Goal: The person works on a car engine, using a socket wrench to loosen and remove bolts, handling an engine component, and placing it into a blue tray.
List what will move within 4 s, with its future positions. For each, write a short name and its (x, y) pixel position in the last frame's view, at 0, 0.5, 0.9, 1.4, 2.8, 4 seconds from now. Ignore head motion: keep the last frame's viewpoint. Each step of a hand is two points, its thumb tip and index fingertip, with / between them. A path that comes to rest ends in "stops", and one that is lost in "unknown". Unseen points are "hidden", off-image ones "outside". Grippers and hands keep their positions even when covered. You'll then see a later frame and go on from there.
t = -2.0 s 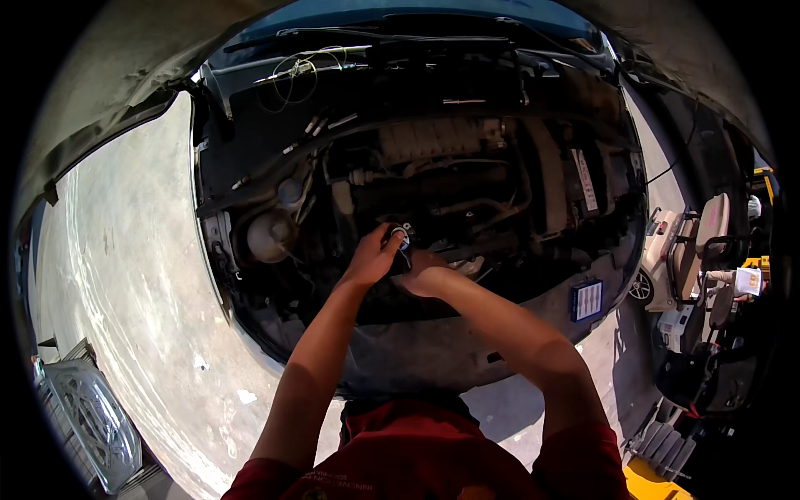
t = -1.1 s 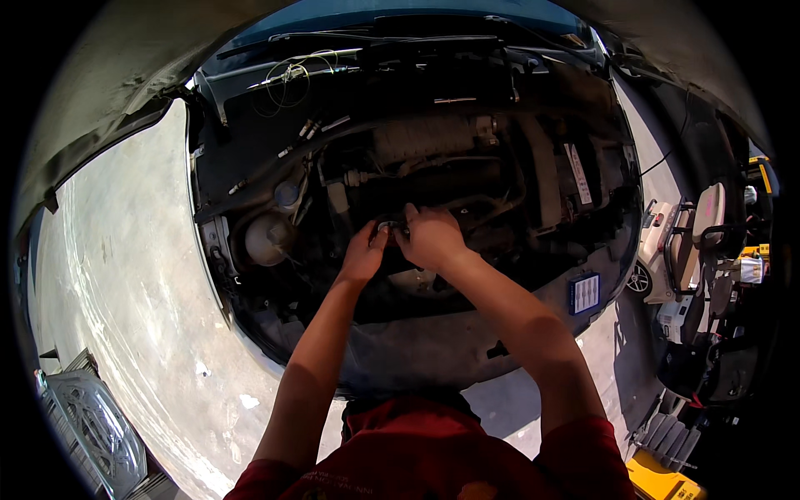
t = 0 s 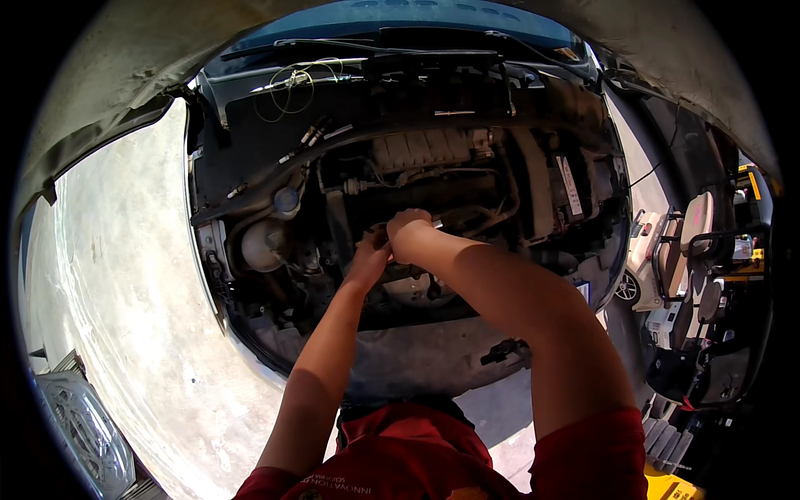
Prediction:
ratchet wrench with extension and socket: (385, 229) (395, 235) (393, 236) (390, 233) (385, 232) (402, 237)
right hand: (401, 258)/(406, 239) (410, 256)/(416, 244) (401, 259)/(411, 248) (405, 241)/(395, 219) (408, 241)/(397, 211) (417, 244)/(418, 221)

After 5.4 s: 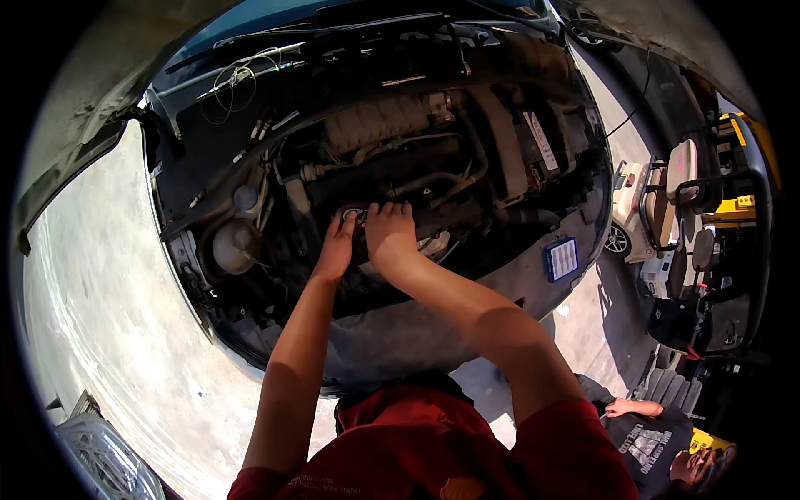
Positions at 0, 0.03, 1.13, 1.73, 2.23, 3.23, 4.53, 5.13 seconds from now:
ratchet wrench with extension and socket: (361, 216) (364, 220) (366, 220) (368, 215) (371, 214) (351, 246) (370, 260) (380, 233)
left hand: (354, 209)/(361, 205) (355, 208)/(361, 204) (352, 212)/(359, 206) (343, 217)/(351, 212) (341, 212)/(340, 219) (358, 194)/(350, 222) (368, 206)/(365, 227) (340, 200)/(355, 213)
right hand: (375, 243)/(378, 215) (374, 255)/(378, 225) (383, 219)/(382, 199) (381, 188)/(395, 155) (407, 221)/(408, 200) (355, 269)/(360, 267) (365, 284)/(376, 292) (399, 253)/(410, 252)

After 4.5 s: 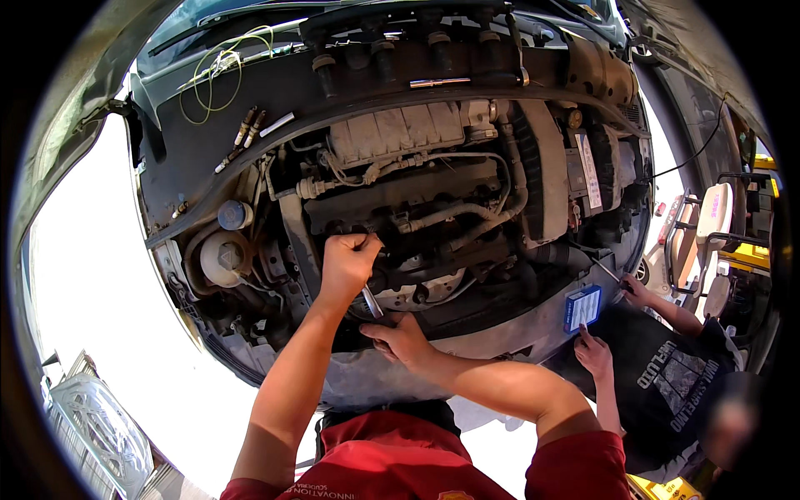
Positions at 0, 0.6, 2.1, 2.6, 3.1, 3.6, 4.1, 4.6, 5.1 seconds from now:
ratchet wrench with extension and socket: (371, 301) (386, 273) (410, 305) (413, 285) (384, 277) (407, 274) (402, 273) (437, 261) (402, 299)
left hand: (377, 235)/(369, 261) (343, 225)/(360, 242) (391, 294)/(398, 270) (401, 261)/(407, 242) (392, 252)/(396, 239) (399, 248)/(406, 240) (401, 244)/(406, 233) (414, 230)/(420, 221) (429, 255)/(429, 256)
right hand: (363, 327)/(375, 336) (406, 300)/(419, 299) (428, 341)/(431, 335) (413, 320)/(420, 319) (356, 307)/(354, 299) (403, 318)/(422, 300) (400, 321)/(414, 295) (449, 285)/(463, 276) (383, 316)/(391, 328)

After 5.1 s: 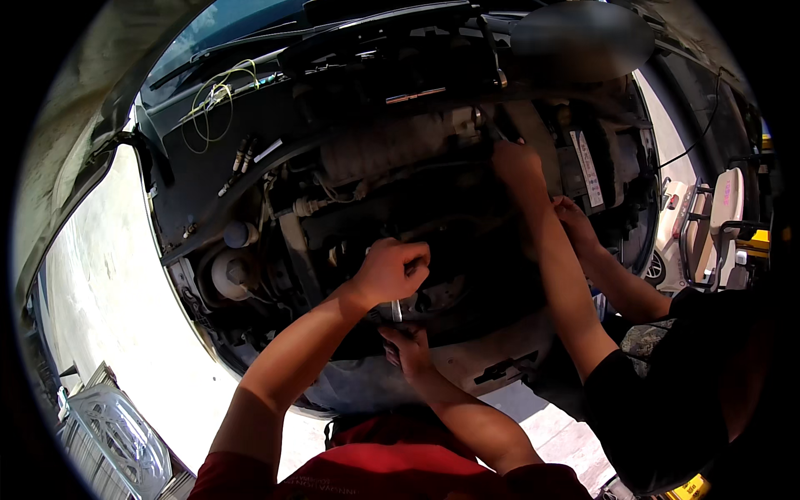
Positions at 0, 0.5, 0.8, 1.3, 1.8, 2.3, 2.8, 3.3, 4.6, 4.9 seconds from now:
ratchet wrench with extension and socket: (396, 309) (423, 279) (414, 293) (396, 297) (409, 297) (426, 278) (377, 303) (421, 283) (472, 280) (465, 254)
left hand: (420, 266)/(421, 267) (389, 243)/(400, 243) (402, 241)/(407, 248) (415, 243)/(417, 251) (419, 241)/(419, 248) (391, 237)/(402, 240) (414, 262)/(412, 266) (399, 232)/(408, 244) (320, 360)/(324, 360) (329, 356)/(334, 355)
right hand: (380, 325)/(389, 337) (453, 296)/(460, 280) (415, 321)/(423, 326) (376, 316)/(382, 326) (401, 322)/(406, 329) (442, 306)/(456, 311) (356, 321)/(366, 339) (421, 315)/(435, 313) (456, 272)/(463, 269) (449, 249)/(455, 243)

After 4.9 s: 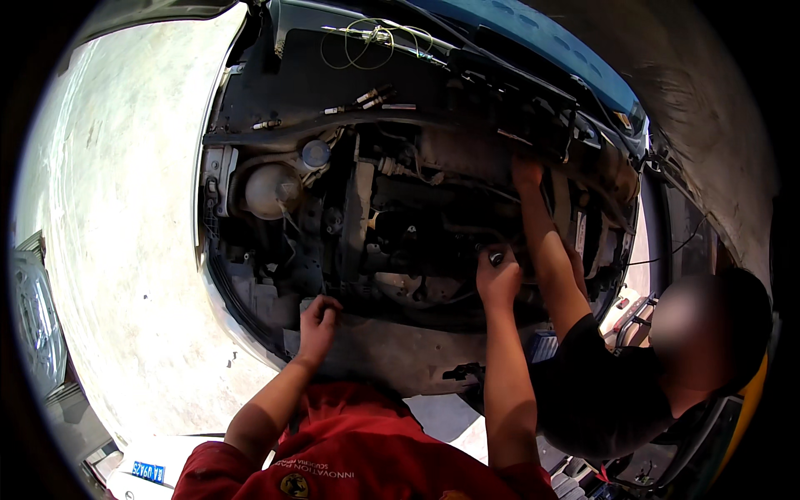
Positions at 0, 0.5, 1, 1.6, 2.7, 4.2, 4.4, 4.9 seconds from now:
ratchet wrench with extension and socket: (496, 259) (470, 247) (480, 247) (482, 265) (490, 277) (448, 271) (485, 278) (457, 283)
left hand: (332, 308)/(338, 309) (325, 303)/(331, 302) (388, 288)/(392, 287) (486, 258)/(485, 248) (484, 235)/(489, 237) (487, 260)/(485, 266) (485, 245)/(489, 251) (486, 252)/(486, 258)
right hand: (487, 250)/(491, 248) (482, 228)/(477, 232) (471, 253)/(485, 244) (481, 279)/(482, 281) (485, 303)/(494, 302) (424, 271)/(417, 279) (488, 288)/(492, 292) (443, 288)/(440, 300)

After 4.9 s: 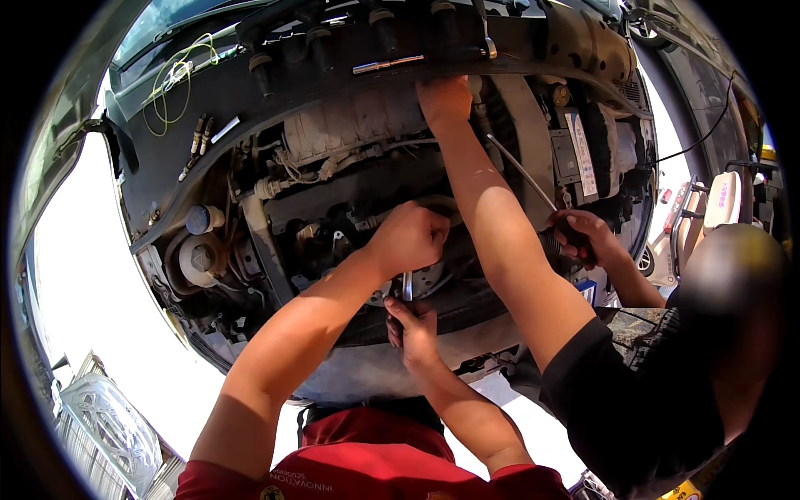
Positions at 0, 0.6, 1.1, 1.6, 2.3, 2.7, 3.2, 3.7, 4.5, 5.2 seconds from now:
ratchet wrench with extension and socket: (408, 284) (439, 271) (418, 265) (417, 232) (345, 479) (314, 456) (269, 405) (140, 262) (181, 180) (178, 182)
left hand: (433, 229)/(437, 236) (419, 213)/(428, 218) (400, 220)/(413, 214) (256, 397)/(262, 398) (305, 365)/(316, 379) (366, 450)/(376, 430) (300, 399)/(294, 390) (170, 278)/(170, 274) (202, 206)/(196, 198) (254, 319)/(260, 317)
right hand: (393, 295)/(397, 309) (436, 296)/(449, 301) (412, 274)/(430, 260) (415, 226)/(432, 193) (370, 441)/(381, 440) (352, 422)/(351, 425) (291, 371)/(292, 360) (433, 386)/(435, 376) (439, 416)/(438, 413) (451, 401)/(453, 398)

